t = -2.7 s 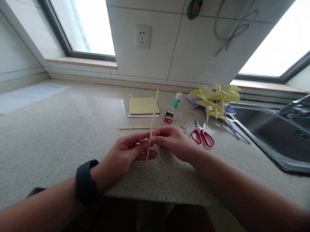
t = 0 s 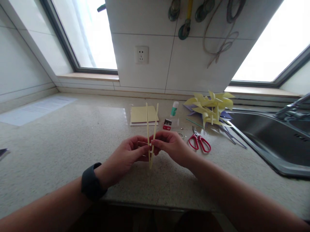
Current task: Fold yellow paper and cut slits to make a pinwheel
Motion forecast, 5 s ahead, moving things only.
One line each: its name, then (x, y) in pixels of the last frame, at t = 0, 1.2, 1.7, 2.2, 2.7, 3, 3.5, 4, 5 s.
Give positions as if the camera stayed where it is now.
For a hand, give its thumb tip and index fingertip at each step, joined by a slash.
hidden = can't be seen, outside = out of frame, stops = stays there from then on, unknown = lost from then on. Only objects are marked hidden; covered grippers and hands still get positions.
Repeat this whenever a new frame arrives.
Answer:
thin wooden stick: (155, 134) (144, 128) (142, 128) (144, 127) stops
thin wooden stick: (148, 134) (143, 131) (141, 137) (144, 128) stops
left hand: (152, 145)/(153, 144) (152, 170)/(156, 172) (151, 171)/(156, 172) (153, 174)/(158, 174) (154, 175)/(157, 175) (154, 175)/(157, 175) (153, 175)/(157, 174) (154, 175)/(156, 175) (147, 146)/(155, 157)
right hand: (150, 142)/(149, 141) (151, 131)/(148, 129) (148, 138)/(145, 130) (150, 128)/(149, 127) (151, 126)/(153, 125) (151, 125)/(152, 120) (145, 123)/(145, 117) (146, 125)/(145, 119) (157, 115)/(156, 115)

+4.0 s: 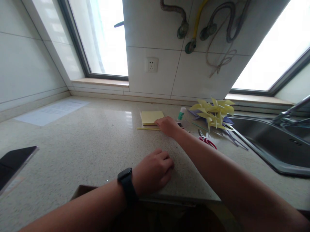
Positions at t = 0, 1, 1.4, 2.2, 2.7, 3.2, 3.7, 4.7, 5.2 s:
yellow paper sheet: (153, 117) (157, 116) (163, 144) (164, 144) (163, 142) (160, 134) (159, 135) (161, 138) (161, 139)
left hand: (172, 171)/(173, 172) (166, 145)/(171, 155) (154, 136)/(156, 131) (160, 146)/(164, 139) (168, 149)/(163, 137) (163, 143)/(158, 131) (162, 141)/(160, 133) (163, 144)/(162, 138) (159, 140)/(162, 139)
right hand: (156, 128)/(155, 123) (171, 119)/(169, 119) (180, 147)/(175, 147) (175, 137)/(175, 140) (171, 134)/(170, 135) (173, 132)/(170, 127) (164, 130)/(162, 131) (165, 133)/(162, 133) (165, 134)/(163, 132)

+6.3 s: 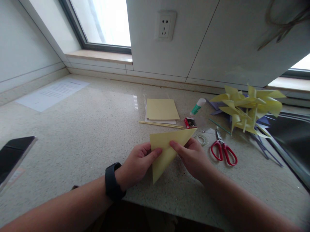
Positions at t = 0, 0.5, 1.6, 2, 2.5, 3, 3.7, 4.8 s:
yellow paper sheet: (165, 146) (165, 146) (165, 147) (165, 147) (165, 149) (170, 152) (173, 151) (173, 152)
left hand: (163, 150)/(167, 147) (163, 150)/(167, 147) (162, 151)/(165, 147) (162, 150)/(164, 148) (162, 152)/(165, 152) (157, 148)/(159, 145) (156, 146)/(158, 142) (155, 146)/(156, 143)
right hand: (170, 142)/(169, 137) (170, 142)/(168, 136) (171, 142)/(168, 137) (180, 133)/(177, 131) (174, 141)/(171, 137) (171, 145)/(169, 139) stops

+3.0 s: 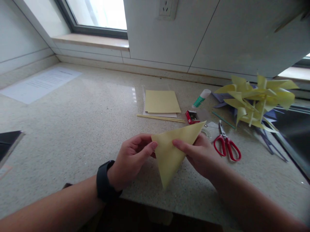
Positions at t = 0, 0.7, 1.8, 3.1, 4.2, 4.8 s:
left hand: (157, 144)/(159, 141) (155, 142)/(158, 137) (155, 141)/(156, 138) (155, 141)/(156, 138) (152, 138)/(153, 137) (158, 146)/(155, 146)

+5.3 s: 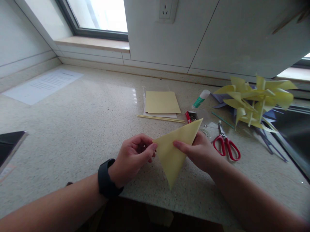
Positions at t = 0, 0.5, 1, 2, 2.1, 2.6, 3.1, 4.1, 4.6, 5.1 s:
yellow paper sheet: (173, 149) (172, 153) (171, 150) (173, 155) (174, 155) (172, 156) (166, 149) (157, 131) (151, 124) (151, 123)
left hand: (157, 145)/(153, 148) (161, 150)/(158, 160) (161, 147)/(157, 159) (159, 151)/(156, 163) (159, 150)/(156, 163) (158, 151)/(155, 163) (156, 144)/(154, 155) (149, 132)/(149, 139) (145, 127)/(144, 132) (144, 126)/(143, 129)
right hand: (172, 143)/(171, 138) (170, 147)/(168, 141) (183, 130)/(178, 131) (199, 121)/(197, 125) (200, 121)/(197, 125) (195, 121)/(190, 126) (176, 131)/(172, 142) (160, 149)/(167, 159) (161, 148)/(166, 156) (164, 144)/(168, 156)

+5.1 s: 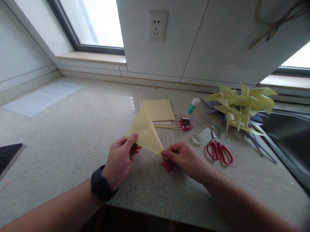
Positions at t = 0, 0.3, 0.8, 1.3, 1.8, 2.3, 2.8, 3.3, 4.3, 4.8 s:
yellow paper sheet: (145, 131) (145, 131) (146, 132) (162, 158) (166, 173) stops
left hand: (139, 135)/(138, 137) (138, 134)/(137, 136) (138, 134)/(137, 137) (156, 152)/(151, 162) (159, 165)/(148, 174) (159, 164)/(148, 174) (159, 162)/(150, 172) (161, 164)/(153, 170) (160, 161)/(160, 160) (160, 160)/(158, 160)
right hand: (158, 151)/(163, 162) (158, 153)/(163, 163) (160, 156)/(164, 165) (177, 143)/(178, 147) (158, 228)/(156, 181) outside/(155, 197) outside/(162, 195) (173, 229)/(159, 201) (176, 229)/(159, 204) (177, 227)/(160, 204)

